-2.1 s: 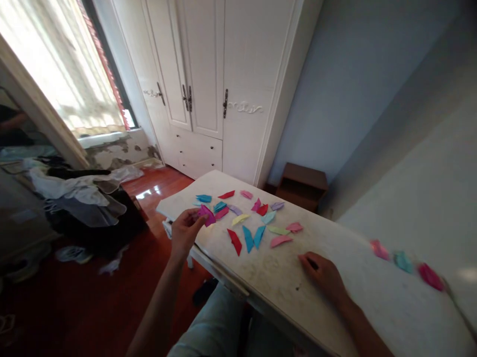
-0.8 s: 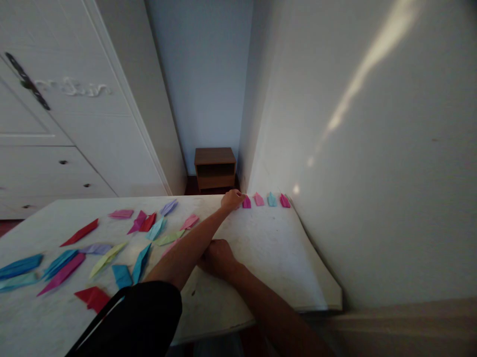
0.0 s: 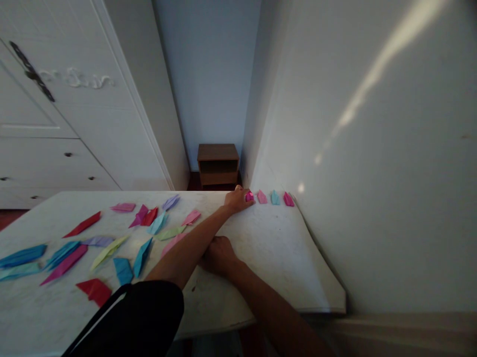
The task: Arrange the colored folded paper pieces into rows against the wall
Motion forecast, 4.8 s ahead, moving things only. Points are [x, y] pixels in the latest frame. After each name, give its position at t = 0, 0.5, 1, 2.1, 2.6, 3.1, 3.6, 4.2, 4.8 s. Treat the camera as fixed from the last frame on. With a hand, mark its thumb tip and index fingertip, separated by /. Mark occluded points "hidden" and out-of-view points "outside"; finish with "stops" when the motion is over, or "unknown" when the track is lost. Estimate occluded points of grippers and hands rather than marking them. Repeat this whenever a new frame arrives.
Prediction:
red folded paper boat: [150, 216] [150, 216] [150, 216] [150, 216] [153, 218] [142, 224] [119, 248] [133, 273] [197, 246]
left hand: [254, 202]/[250, 193] [250, 211]/[248, 194] [214, 249]/[221, 242] [161, 292]/[173, 284] [161, 291]/[174, 284] [160, 288]/[173, 282] [144, 282]/[150, 266] [132, 282]/[146, 280] [154, 288]/[162, 281]
right hand: [199, 256]/[200, 253] [194, 262]/[199, 260] [203, 249]/[204, 250] [137, 238]/[147, 241] [150, 222]/[152, 210] [145, 223]/[141, 213] [123, 244]/[137, 226] [135, 280]/[152, 253] [200, 247]/[206, 249]

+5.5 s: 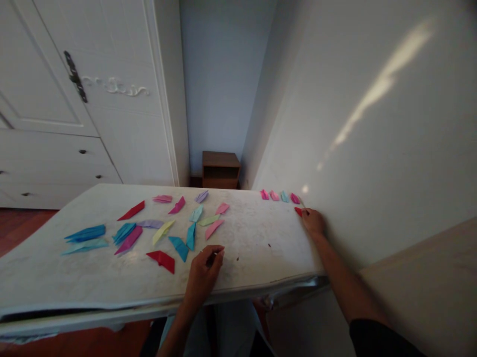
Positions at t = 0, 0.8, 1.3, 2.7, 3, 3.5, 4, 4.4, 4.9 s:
red folded paper boat: [300, 212] [297, 212] [264, 208] [256, 196] stops
blue folded paper boat: [124, 233] [124, 233] [124, 233] [124, 233] [124, 233] [124, 233] [124, 233] [127, 231] [117, 221]
left hand: [223, 253]/[224, 251] [224, 252]/[223, 250] [224, 252]/[224, 250] [223, 252]/[224, 252] [221, 255]/[224, 254] [116, 245]/[117, 236] [109, 244]/[116, 242] [120, 243]/[128, 236] [108, 232]/[113, 232]
right hand: [304, 210]/[301, 213] [295, 211]/[299, 211] [262, 209]/[266, 205] [242, 210]/[242, 210] [245, 212]/[247, 219] [239, 222]/[246, 229] stops

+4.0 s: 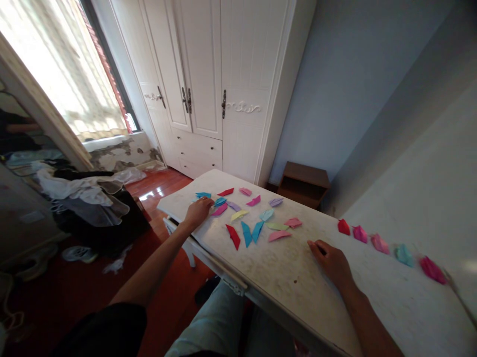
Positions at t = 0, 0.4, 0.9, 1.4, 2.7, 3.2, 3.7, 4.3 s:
blue folded paper boat: [220, 202] [221, 201] [220, 192] [242, 228] [380, 273] [411, 275] [433, 287] [442, 288]
left hand: [211, 204]/[214, 206] [215, 207]/[220, 205] [215, 196]/[216, 198] [237, 217]/[229, 218] [380, 263]/[365, 250] [417, 264]/[414, 266] [442, 275]/[424, 275] [454, 304]/[437, 291]

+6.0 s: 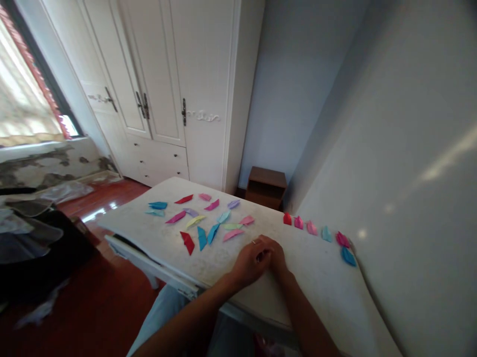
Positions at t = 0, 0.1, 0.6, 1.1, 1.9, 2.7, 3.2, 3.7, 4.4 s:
light blue folded paper boat: [224, 217] [224, 217] [224, 217] [224, 217] [232, 242] [287, 246] [330, 251] [328, 244] [328, 249]
left hand: [268, 254]/[274, 252] [249, 252]/[255, 250] [218, 250]/[224, 248] [217, 249]/[223, 247] [220, 248]/[224, 249] [220, 246]/[222, 252] [223, 248]/[223, 249] [225, 250]/[224, 250] [224, 251]/[225, 253]
right hand: [259, 243]/[262, 248] [257, 241]/[260, 247] [248, 226]/[249, 231] [227, 211]/[228, 213] [223, 244]/[232, 235] [288, 245]/[288, 245] [333, 241]/[331, 238] [320, 256]/[322, 252] [302, 256]/[300, 250]

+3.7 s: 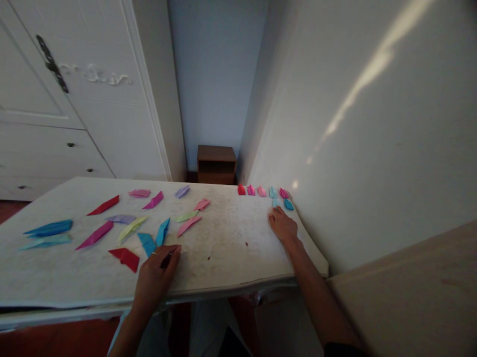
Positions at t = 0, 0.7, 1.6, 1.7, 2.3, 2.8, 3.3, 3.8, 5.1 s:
blue folded paper boat: [50, 228] [50, 228] [50, 228] [50, 228] [53, 233] [40, 232] [85, 209] [176, 243] [264, 204]
left hand: [180, 250]/[181, 249] [179, 251]/[182, 252] [89, 228]/[99, 218] [85, 221]/[97, 212] [44, 232]/[47, 224] [21, 233]/[30, 235] [65, 214]/[69, 222] [165, 233]/[165, 237] [266, 195]/[262, 198]
right hand: [271, 215]/[272, 211] [258, 221]/[256, 216] [228, 249]/[229, 245] [229, 249]/[230, 244] [230, 248]/[231, 243] [230, 249]/[232, 243] [229, 249]/[229, 245] [231, 245]/[226, 247] [232, 247]/[229, 250]

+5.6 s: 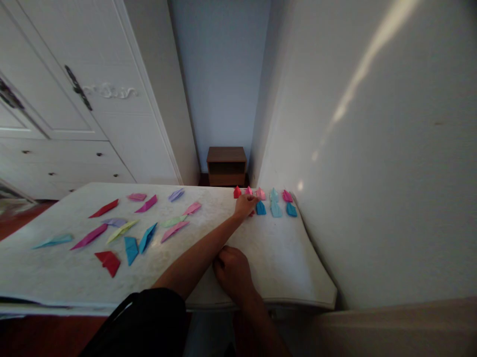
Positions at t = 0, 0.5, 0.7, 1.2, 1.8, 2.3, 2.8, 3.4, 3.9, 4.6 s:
lavender folded paper boat: [176, 194] [176, 194] [176, 194] [176, 194] [176, 194] [176, 194] [176, 194] [176, 197] [148, 209] [234, 223]
left hand: [259, 198]/[258, 202] [263, 215]/[264, 212] [263, 215]/[264, 209] [256, 210]/[257, 208] [199, 245]/[204, 244] [176, 269]/[184, 265] [178, 273]/[187, 268] [178, 274]/[186, 273] [175, 275]/[187, 268] [174, 270]/[183, 268]
right hand: [219, 259]/[214, 264] [215, 265]/[213, 271] [214, 265]/[213, 271] [217, 266]/[214, 274] [212, 260]/[209, 262] [208, 256]/[212, 255] [173, 213]/[182, 202] [170, 201]/[180, 196] [145, 203]/[160, 197] [234, 212]/[238, 210]

